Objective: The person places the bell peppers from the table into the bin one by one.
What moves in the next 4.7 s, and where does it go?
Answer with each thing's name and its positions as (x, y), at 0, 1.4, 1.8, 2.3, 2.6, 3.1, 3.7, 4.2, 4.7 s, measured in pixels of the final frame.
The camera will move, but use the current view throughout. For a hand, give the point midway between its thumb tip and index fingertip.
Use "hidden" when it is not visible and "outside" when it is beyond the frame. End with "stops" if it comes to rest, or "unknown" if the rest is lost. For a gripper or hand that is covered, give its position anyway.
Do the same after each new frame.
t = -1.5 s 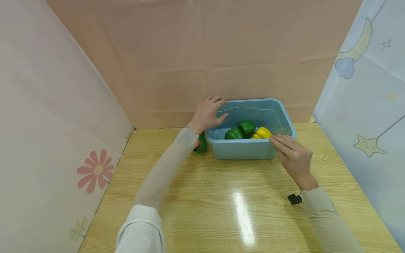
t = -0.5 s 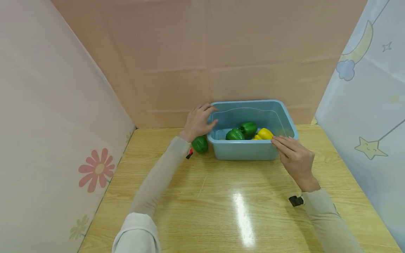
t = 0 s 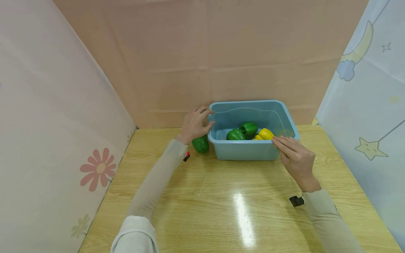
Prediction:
left hand: (217, 118) (208, 122) (209, 127) (209, 134) (210, 141) (211, 145) (212, 146) stops

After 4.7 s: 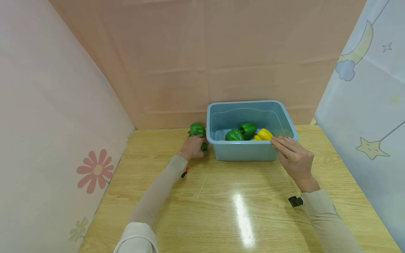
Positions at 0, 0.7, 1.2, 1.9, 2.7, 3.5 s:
green bell pepper: (201, 145) (199, 142) (197, 136) (196, 128) (197, 118) (205, 110)
left hand: (209, 149) (207, 144) (205, 139) (203, 129) (206, 119) (216, 111)

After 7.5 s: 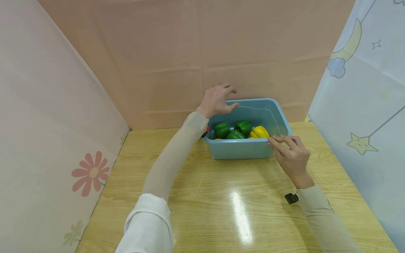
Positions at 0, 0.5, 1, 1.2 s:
left hand: (241, 98) (238, 97) (232, 97) (228, 97)

